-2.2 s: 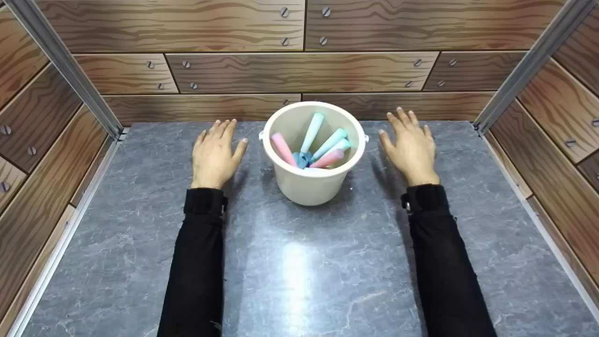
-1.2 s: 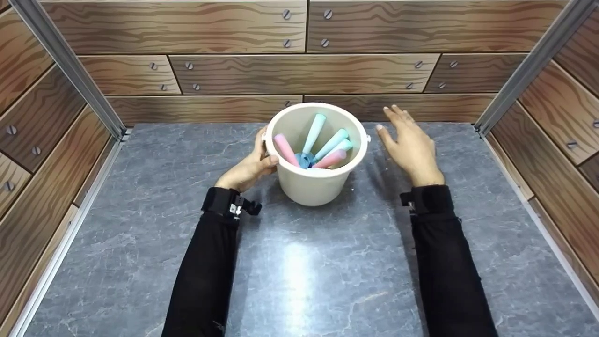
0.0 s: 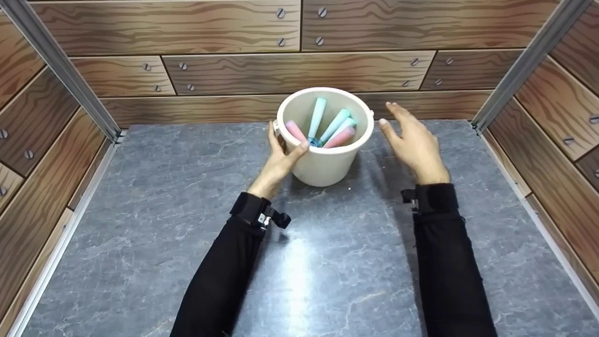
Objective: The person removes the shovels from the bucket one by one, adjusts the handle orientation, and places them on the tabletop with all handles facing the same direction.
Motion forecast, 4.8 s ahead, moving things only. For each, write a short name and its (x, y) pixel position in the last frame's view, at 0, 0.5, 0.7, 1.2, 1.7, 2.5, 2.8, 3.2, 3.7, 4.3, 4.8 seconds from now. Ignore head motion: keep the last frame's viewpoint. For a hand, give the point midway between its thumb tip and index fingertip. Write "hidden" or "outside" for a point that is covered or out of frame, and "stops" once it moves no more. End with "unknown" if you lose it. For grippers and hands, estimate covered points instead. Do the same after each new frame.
purple shovel with pink handle: (334, 142) (334, 142) (334, 142) (334, 142) (334, 142) (332, 144) (331, 141) (330, 139) (334, 130) (348, 116) (353, 102)
right hand: (389, 118) (389, 116) (391, 115) (376, 116) (346, 122) (343, 151) (346, 148) (349, 144) (350, 131) (364, 118) (373, 104)

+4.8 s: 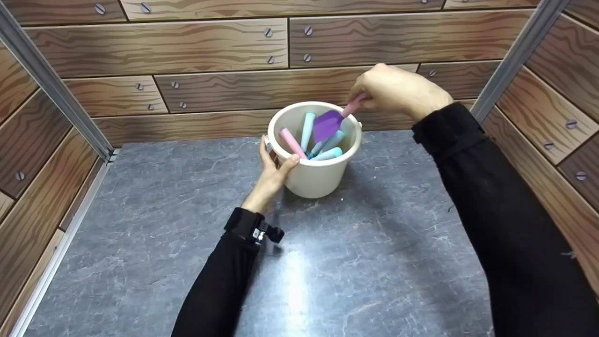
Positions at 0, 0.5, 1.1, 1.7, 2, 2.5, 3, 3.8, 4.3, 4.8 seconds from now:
purple shovel with pink handle: (341, 115) (347, 111) (354, 106) (364, 102) (372, 105) (380, 119) (381, 134) (380, 148) (378, 149) (374, 152)
right hand: (360, 116) (366, 112) (376, 108) (386, 108) (393, 114) (390, 127) (389, 138) (388, 151) (386, 156) (382, 162)

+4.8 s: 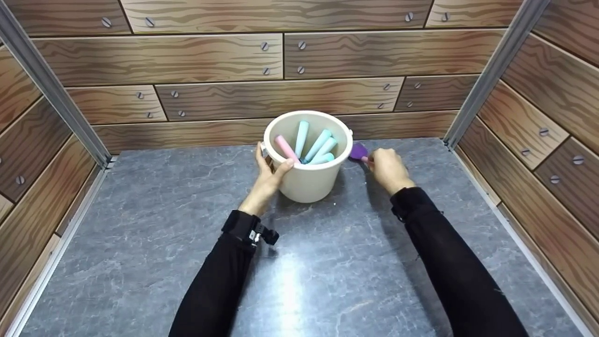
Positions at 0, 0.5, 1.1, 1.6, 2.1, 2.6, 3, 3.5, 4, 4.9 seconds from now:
right hand: (373, 168) (371, 174) (368, 178) (367, 175) (365, 175) (365, 175) (364, 160) (369, 146) (367, 136) (335, 136)

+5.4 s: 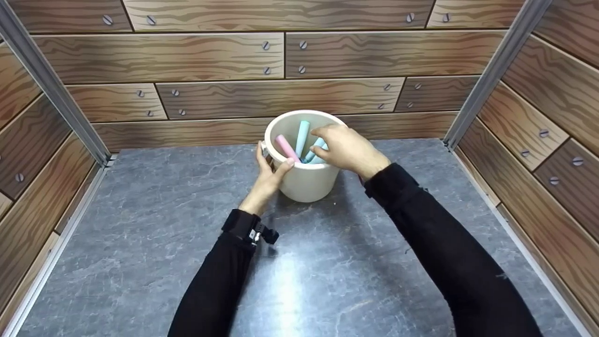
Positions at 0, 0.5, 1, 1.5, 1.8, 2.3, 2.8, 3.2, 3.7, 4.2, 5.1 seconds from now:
light blue shovel with teal handle: (317, 160) (316, 160) (315, 159) (315, 160) (314, 159) (313, 156) (312, 153) (318, 147) (322, 141) (328, 134) (339, 113)
right hand: (320, 148) (319, 162) (331, 168) (330, 166) (328, 165) (330, 157) (327, 149) (330, 140) (336, 132) (345, 122) (360, 106)

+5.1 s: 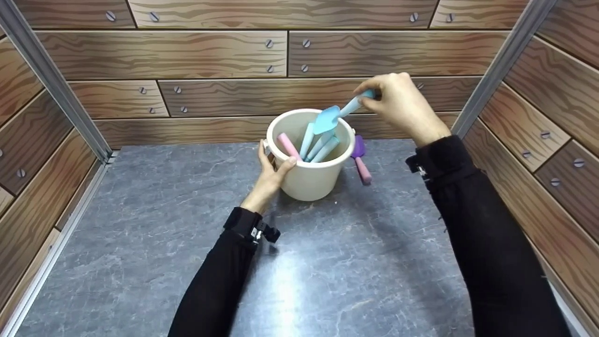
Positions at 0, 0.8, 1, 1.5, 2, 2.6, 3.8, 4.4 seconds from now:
light blue shovel with teal handle: (342, 112) (358, 98) (364, 99) (375, 105) (384, 112) (393, 124) (399, 145) (398, 149)
right hand: (363, 105) (382, 96) (387, 96) (396, 103) (404, 111) (412, 122) (416, 141) (418, 149)

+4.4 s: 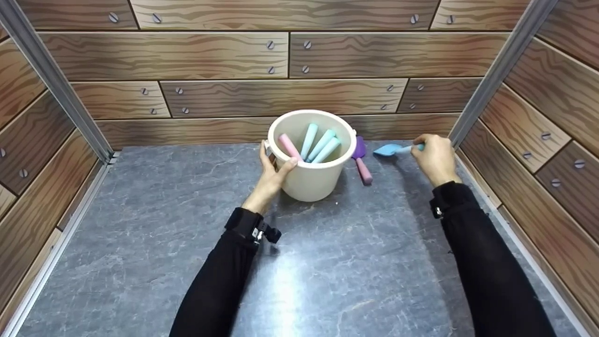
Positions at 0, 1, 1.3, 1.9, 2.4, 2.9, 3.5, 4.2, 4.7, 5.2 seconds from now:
light blue shovel with teal handle: (399, 150) (392, 159) (389, 160) (385, 160) (381, 158) stops
right hand: (419, 150) (405, 170) (402, 173) (396, 176) (392, 176) (390, 174) (390, 171) (390, 153) (383, 139) (369, 129)

